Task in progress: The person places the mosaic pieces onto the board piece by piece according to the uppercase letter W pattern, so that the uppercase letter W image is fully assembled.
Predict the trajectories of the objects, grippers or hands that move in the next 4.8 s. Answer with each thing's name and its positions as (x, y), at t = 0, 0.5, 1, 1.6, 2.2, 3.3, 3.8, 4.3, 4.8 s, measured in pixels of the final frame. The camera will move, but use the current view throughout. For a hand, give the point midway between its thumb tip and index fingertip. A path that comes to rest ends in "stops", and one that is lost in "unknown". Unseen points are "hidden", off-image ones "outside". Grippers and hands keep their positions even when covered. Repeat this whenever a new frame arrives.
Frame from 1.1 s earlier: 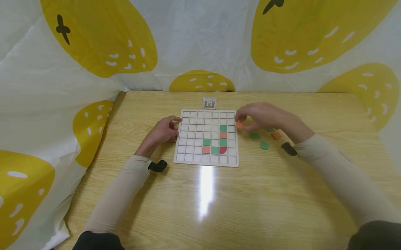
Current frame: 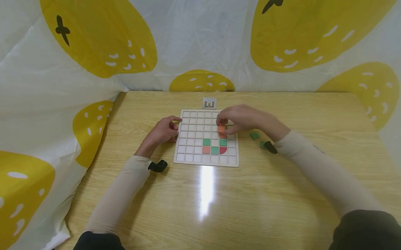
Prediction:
orange square tile: (221, 129) (216, 131) (210, 133) stops
right hand: (226, 130) (221, 133) (213, 134) (211, 136) (214, 133) (254, 130) (268, 132) (279, 134) (281, 138)

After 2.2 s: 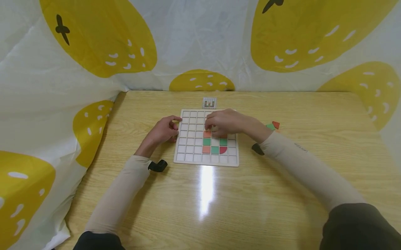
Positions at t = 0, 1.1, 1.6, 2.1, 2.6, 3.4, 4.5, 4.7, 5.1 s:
right hand: (214, 133) (254, 130) (269, 132) (279, 134) (281, 138) (282, 139) (282, 138) (282, 137) (276, 132)

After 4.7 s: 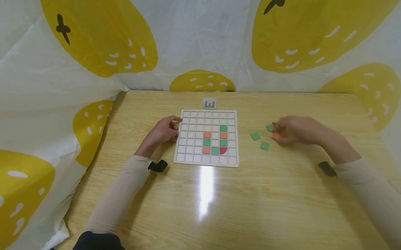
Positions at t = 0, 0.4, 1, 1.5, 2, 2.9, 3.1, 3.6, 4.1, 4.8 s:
orange square tile: (276, 137) (271, 131) (256, 127) (244, 127) (232, 129) (210, 131) (205, 132) (197, 132) (193, 133) (191, 134)
right hand: (282, 137) (276, 133) (261, 129) (250, 127) (236, 129) (214, 132) (209, 133) (201, 133) (196, 134) (195, 135)

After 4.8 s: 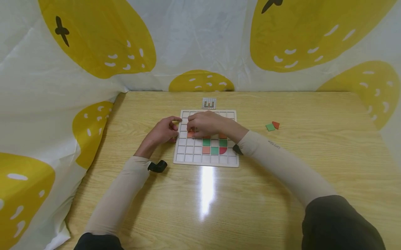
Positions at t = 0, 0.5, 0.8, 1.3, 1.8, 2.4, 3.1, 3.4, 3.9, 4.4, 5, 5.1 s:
right hand: (194, 136) (205, 132) (217, 129) (240, 126) (256, 127) (271, 128) (275, 129) stops

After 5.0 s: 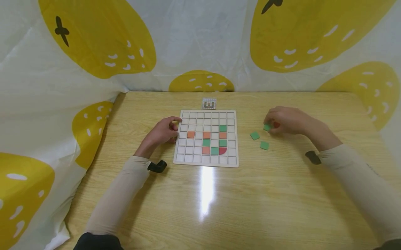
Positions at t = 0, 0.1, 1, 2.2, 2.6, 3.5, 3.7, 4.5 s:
green square tile: (267, 128) (267, 128) (264, 126) (256, 123) (248, 123) (231, 127) (228, 128) (218, 134)
right hand: (274, 130) (274, 130) (272, 128) (262, 125) (254, 125) (237, 129) (234, 129) (222, 134)

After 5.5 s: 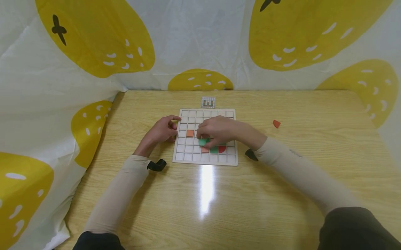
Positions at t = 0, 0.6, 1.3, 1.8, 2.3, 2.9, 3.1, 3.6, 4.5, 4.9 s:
green square tile: (203, 142) (197, 148) stops
right hand: (207, 144) (202, 149) (202, 149) (213, 142) (228, 137) (246, 130) (253, 129) (268, 124) (282, 127) (283, 128)

